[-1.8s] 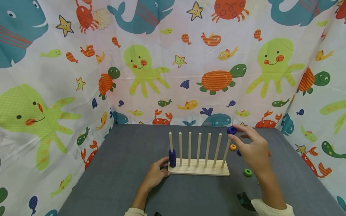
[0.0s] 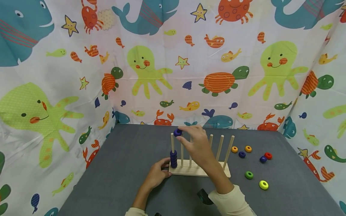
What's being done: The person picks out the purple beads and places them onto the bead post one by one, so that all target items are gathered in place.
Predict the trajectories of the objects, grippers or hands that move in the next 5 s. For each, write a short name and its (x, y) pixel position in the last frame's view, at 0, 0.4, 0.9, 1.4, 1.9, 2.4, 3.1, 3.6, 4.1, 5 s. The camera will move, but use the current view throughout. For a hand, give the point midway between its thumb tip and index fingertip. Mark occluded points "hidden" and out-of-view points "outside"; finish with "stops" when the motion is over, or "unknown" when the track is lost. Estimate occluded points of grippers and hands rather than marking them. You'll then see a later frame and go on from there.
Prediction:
purple bead: (177, 133) (173, 133) (173, 150) stops
right hand: (178, 133) (175, 133) (176, 133) (195, 133) (218, 133) (237, 133) (251, 140) (257, 149) (262, 155) (260, 161)

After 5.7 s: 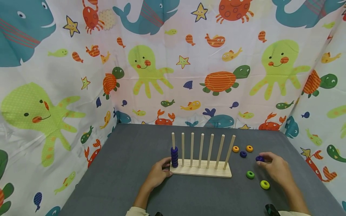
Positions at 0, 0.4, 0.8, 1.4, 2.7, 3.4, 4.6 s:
purple bead: (260, 159) (257, 153) (255, 148) (249, 138) (215, 133) (197, 133) (176, 133)
right hand: (258, 158) (255, 153) (253, 147) (248, 138) (217, 135) (199, 134) (178, 133)

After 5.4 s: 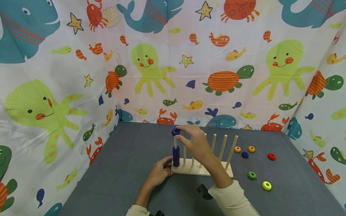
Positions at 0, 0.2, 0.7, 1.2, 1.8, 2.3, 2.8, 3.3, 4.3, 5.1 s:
purple bead: (176, 132) (175, 138) (176, 145) stops
right hand: (177, 132) (177, 132) (185, 131) (205, 129) (233, 127) (245, 132) (247, 140) (247, 146) (246, 153) (241, 155)

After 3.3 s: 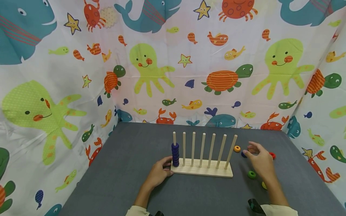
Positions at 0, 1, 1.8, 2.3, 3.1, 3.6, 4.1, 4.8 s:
purple bead: (244, 154) (244, 153) (240, 157) (239, 158) (244, 155) (245, 146) (247, 138) (242, 132)
right hand: (246, 145) (245, 152) (241, 154) (239, 156) (244, 154) (245, 145) (247, 137) (243, 132)

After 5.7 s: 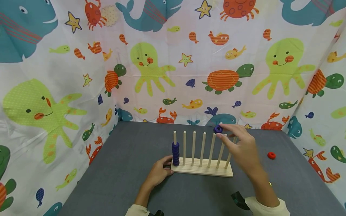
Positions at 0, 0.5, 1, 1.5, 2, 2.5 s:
purple bead: (218, 130) (203, 131) (193, 130) (181, 131) (176, 132) (174, 131)
right hand: (220, 131) (205, 132) (195, 131) (184, 132) (178, 131) (176, 131)

